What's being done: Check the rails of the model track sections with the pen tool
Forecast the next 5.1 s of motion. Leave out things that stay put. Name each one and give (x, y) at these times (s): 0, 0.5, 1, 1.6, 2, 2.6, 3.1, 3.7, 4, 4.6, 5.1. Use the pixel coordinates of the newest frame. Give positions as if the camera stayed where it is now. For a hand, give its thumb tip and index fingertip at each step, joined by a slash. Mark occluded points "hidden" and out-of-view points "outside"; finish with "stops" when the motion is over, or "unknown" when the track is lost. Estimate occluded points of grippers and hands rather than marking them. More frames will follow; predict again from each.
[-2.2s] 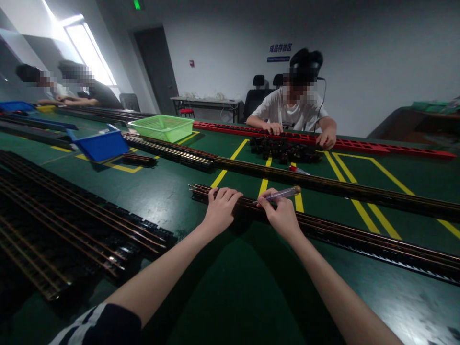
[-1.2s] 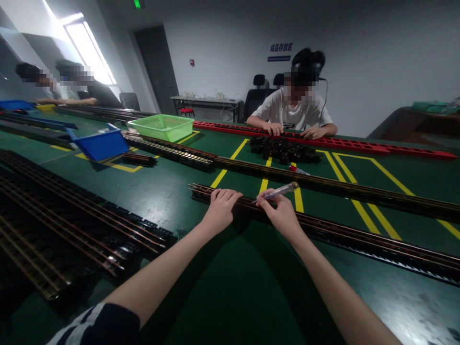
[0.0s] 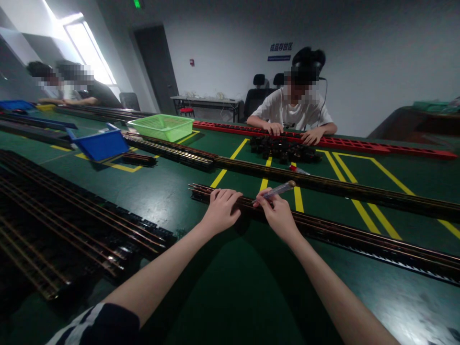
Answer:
long black track section with copper rails: (343, 236) (343, 236) (340, 235) (335, 233) stops
left hand: (237, 208)/(243, 197) (239, 206)/(242, 197) (236, 205)/(239, 197) (232, 204)/(241, 197) (229, 202)/(240, 197) (232, 205)/(240, 196) (239, 208)/(242, 195) stops

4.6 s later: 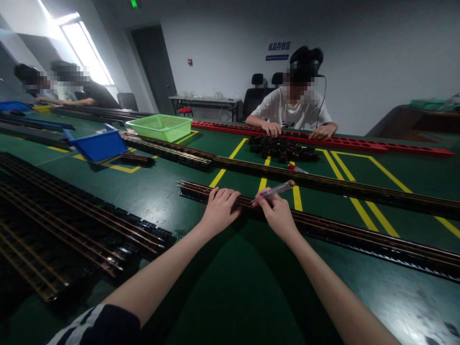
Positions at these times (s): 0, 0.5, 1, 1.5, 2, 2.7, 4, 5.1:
silver pen tool: (275, 192) (281, 192) (287, 194) (292, 194) (289, 195) (292, 197) (294, 200) (299, 203)
long black track section with copper rails: (330, 230) (333, 232) (340, 235) (349, 238) (348, 238) (355, 239) (348, 236) (348, 236)
left hand: (238, 207)/(241, 196) (238, 206)/(241, 196) (238, 206)/(240, 196) (239, 205)/(241, 194) (247, 211)/(250, 198) (253, 211)/(251, 201) stops
right hand: (257, 196)/(256, 200) (261, 195)/(260, 199) (268, 197)/(266, 201) (273, 198)/(271, 202) (272, 199)/(271, 205) (273, 202)/(272, 207) (274, 203)/(273, 210) (277, 205)/(276, 209)

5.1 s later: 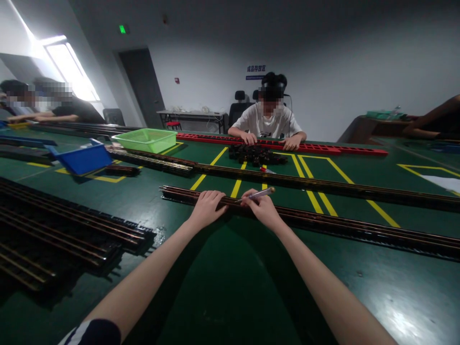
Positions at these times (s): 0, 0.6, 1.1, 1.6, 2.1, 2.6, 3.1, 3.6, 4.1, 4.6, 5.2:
silver pen tool: (259, 195) (263, 191) (265, 192) (271, 189) (268, 190) stops
long black track section with copper rails: (299, 218) (299, 218) (299, 219) (299, 219) (299, 218) (298, 219) (299, 219) (296, 218) (291, 217) stops
left hand: (226, 205)/(226, 197) (227, 205)/(225, 197) (227, 205)/(226, 197) (227, 205)/(225, 197) (227, 205)/(225, 197) (227, 205)/(226, 197) (227, 205)/(226, 197) (225, 203)/(228, 197) (216, 203)/(229, 197) stops
right hand: (242, 198)/(242, 201) (247, 197)/(247, 201) (249, 196)/(249, 202) (256, 193)/(255, 198) (252, 195)/(252, 200) (254, 195)/(253, 199) (253, 195)/(252, 200) (254, 193)/(253, 198) (250, 195)/(249, 199) stops

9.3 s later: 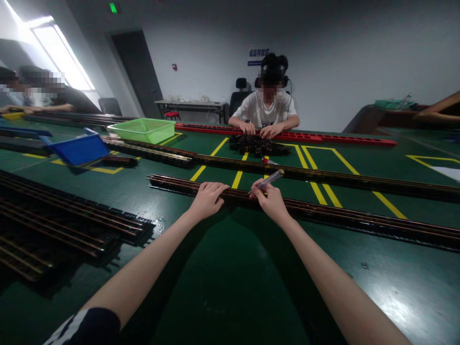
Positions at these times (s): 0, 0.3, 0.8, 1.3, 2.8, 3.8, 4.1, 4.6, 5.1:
silver pen tool: (268, 181) (268, 181) (271, 182) (274, 189) (287, 188) stops
left hand: (220, 197)/(229, 188) (220, 197)/(229, 188) (228, 199)/(232, 188) (246, 204)/(247, 192) (247, 188)/(246, 191) stops
right hand: (252, 187)/(252, 192) (252, 186)/(252, 190) (255, 186)/(254, 191) (257, 190)/(256, 194) (269, 192)/(268, 197) stops

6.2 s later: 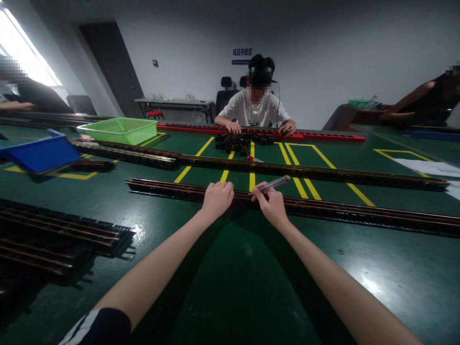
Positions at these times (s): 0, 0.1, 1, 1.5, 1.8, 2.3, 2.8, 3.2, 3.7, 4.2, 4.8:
silver pen tool: (272, 185) (274, 184) (278, 185) stops
right hand: (254, 188)/(254, 194) (256, 187)/(255, 193) (261, 187)/(259, 196) stops

